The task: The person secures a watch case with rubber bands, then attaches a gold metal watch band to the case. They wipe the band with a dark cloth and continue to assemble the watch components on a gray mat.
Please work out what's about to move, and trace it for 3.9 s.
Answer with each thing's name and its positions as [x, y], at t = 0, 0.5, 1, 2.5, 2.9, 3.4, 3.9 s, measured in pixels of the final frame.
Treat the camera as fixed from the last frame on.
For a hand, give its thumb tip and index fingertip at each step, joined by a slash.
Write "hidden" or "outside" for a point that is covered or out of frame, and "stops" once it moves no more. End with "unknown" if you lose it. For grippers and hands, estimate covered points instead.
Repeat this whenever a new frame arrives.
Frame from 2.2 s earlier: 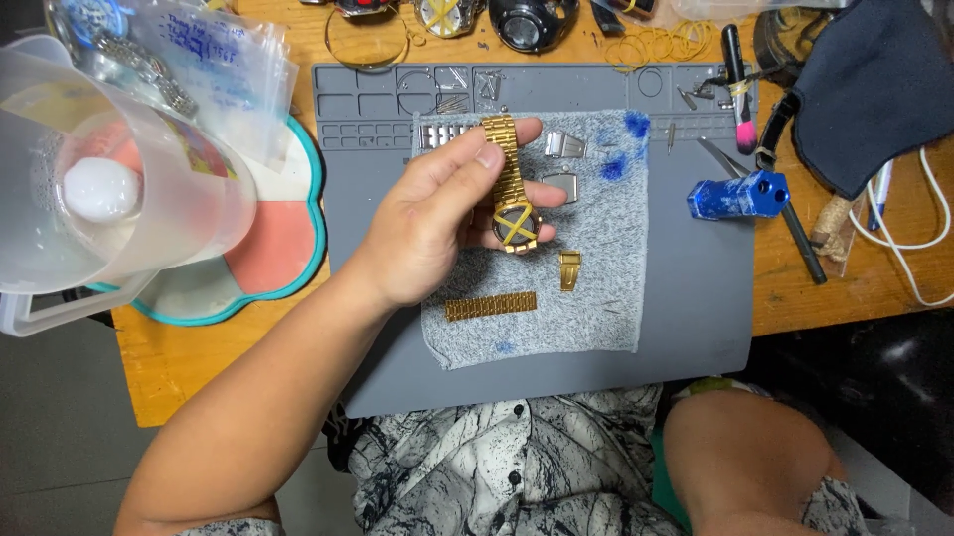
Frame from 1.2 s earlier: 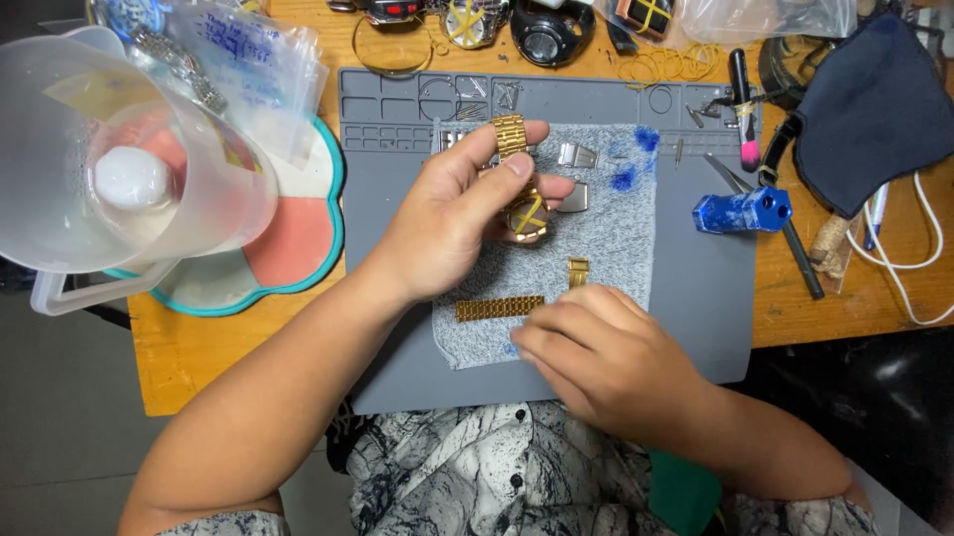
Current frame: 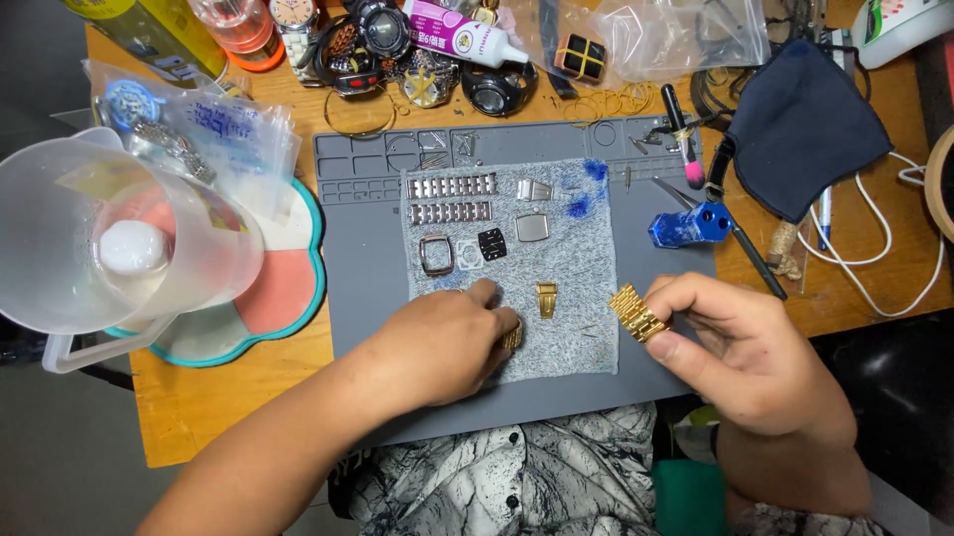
gold watch with rubber-banded case and attached half band: [511, 339] [516, 340] hidden [485, 324] stops
gold metal watch band piece: [637, 314] [630, 308] [546, 294] hidden hidden hidden hidden
dark navy cloth: [802, 128] [802, 128] [802, 128] [468, 184] [473, 191] [499, 220] [468, 219]
left hand: [507, 347]/[497, 335] [497, 355]/[500, 331] [546, 301]/[577, 252] [426, 187]/[476, 174] [440, 214]/[493, 171] [475, 211]/[500, 203] [552, 309]/[561, 246]
right hand: [653, 341]/[652, 335] [643, 337]/[636, 319] [549, 339]/[563, 296] [450, 352]/[446, 257] [463, 250]/[503, 189] [505, 229]/[477, 228] [536, 281]/[535, 278]

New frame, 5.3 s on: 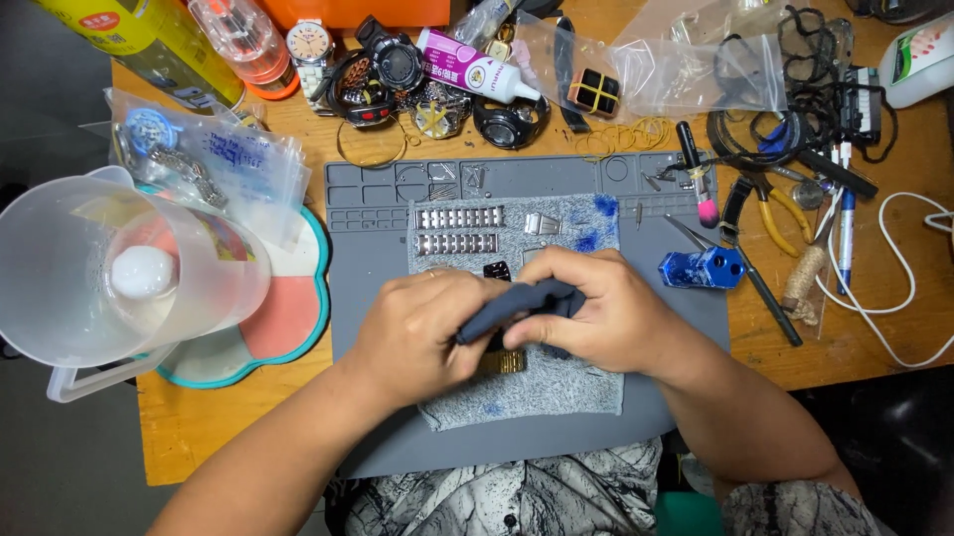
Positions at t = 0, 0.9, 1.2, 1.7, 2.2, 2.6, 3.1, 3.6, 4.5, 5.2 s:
gold metal watch band piece: hidden hidden hidden hidden hidden hidden hidden hidden [533, 317] [669, 311]
dark navy cloth: [519, 305] [519, 313] [521, 311] [517, 310] [511, 311] [519, 301] [509, 296] [523, 303] [539, 322] [627, 282]
left hand: [499, 302]/[507, 298] [493, 299]/[509, 300] [490, 301]/[499, 303] [499, 295]/[500, 303] [494, 293]/[505, 287] [499, 298]/[507, 280] [495, 287]/[514, 275] [486, 294]/[517, 285] [501, 271]/[514, 321] [641, 260]/[679, 306]
right hand: [506, 333]/[508, 297] [544, 291]/[516, 291] [546, 290]/[533, 307] [557, 280]/[534, 300] [542, 286]/[532, 297] [535, 291]/[531, 289] [542, 281]/[515, 254] [550, 277]/[536, 276] [609, 245]/[617, 314] [706, 321]/[733, 279]

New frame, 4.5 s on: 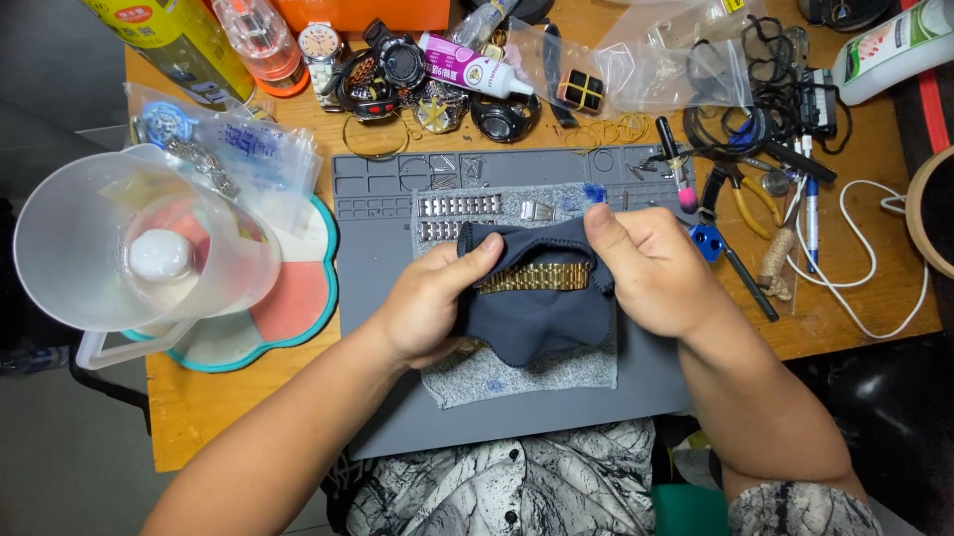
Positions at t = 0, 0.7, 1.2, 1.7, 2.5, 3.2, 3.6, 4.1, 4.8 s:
gold watch with rubber-banded case and attached half band: [486, 339] [486, 339] [486, 339] [486, 339] [481, 336] [487, 309] [522, 277] [512, 283] [515, 261]
gold metal watch band piece: [534, 277] [655, 255] [925, 165] [926, 208] [612, 328] [616, 290] hidden hidden [589, 229]
dark navy cloth: [535, 298] [608, 251] [791, 178] [736, 175] [728, 172] stops
left hand: [504, 234]/[516, 281] [629, 210]/[664, 255] [900, 109]/[811, 150] [775, 127]/[728, 139] [479, 352]/[451, 336] [511, 326]/[506, 313] [535, 276]/[544, 260] [518, 272]/[524, 253] [503, 258]/[520, 226]
right hand: [599, 209]/[608, 273] [687, 259]/[707, 221] outside/[931, 131] [904, 200]/[910, 182] [613, 326]/[602, 311] [565, 307]/[594, 295] [557, 281]/[602, 287] [545, 276]/[591, 286] [550, 248]/[574, 244]

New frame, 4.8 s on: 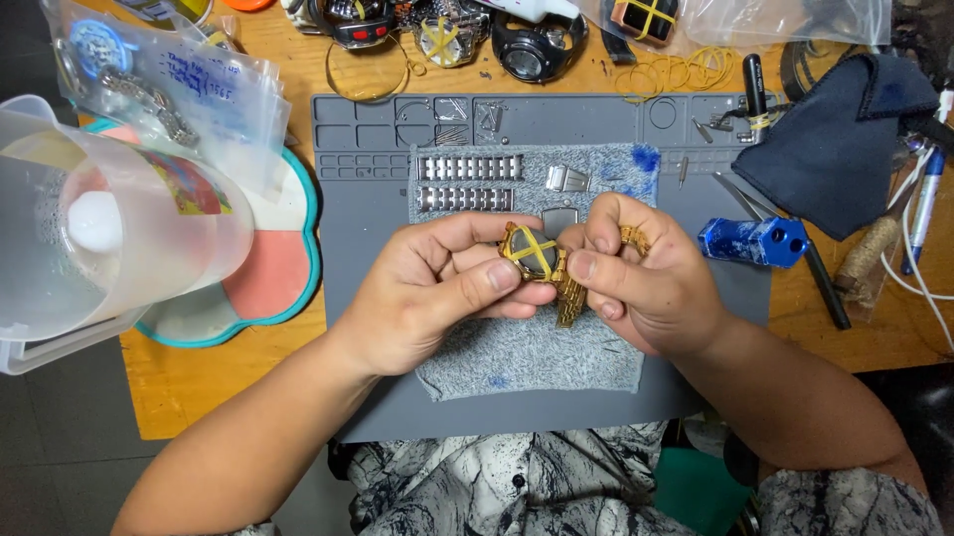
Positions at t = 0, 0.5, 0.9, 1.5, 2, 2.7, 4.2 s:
gold watch with rubber-banded case and attached half band: [532, 256] [530, 261] [526, 262] [516, 290] [524, 301] [515, 286] [513, 306]
gold metal watch band piece: [632, 240] [623, 249] [619, 251] [592, 265] [606, 269] [586, 296] [553, 312]
left hand: [510, 277]/[540, 226] [511, 278]/[532, 245] [510, 271]/[523, 256] [519, 317]/[528, 270] [531, 333]/[532, 278] [515, 300]/[536, 276] [537, 325]/[534, 294]
right hand: [576, 259]/[610, 258] [571, 274]/[595, 268] [566, 274]/[594, 271] [584, 290]/[547, 219] [613, 291]/[564, 251] [576, 320]/[554, 267] [560, 293]/[543, 280]

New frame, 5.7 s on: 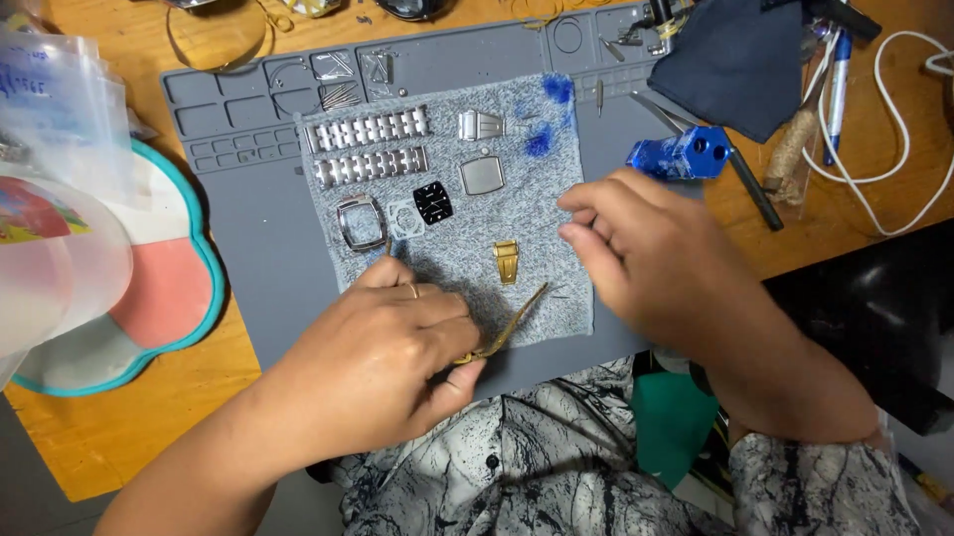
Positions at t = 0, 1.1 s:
gold metal watch band piece: [519, 317] [499, 304]
right hand: [574, 230]/[564, 203] [560, 233]/[559, 235]

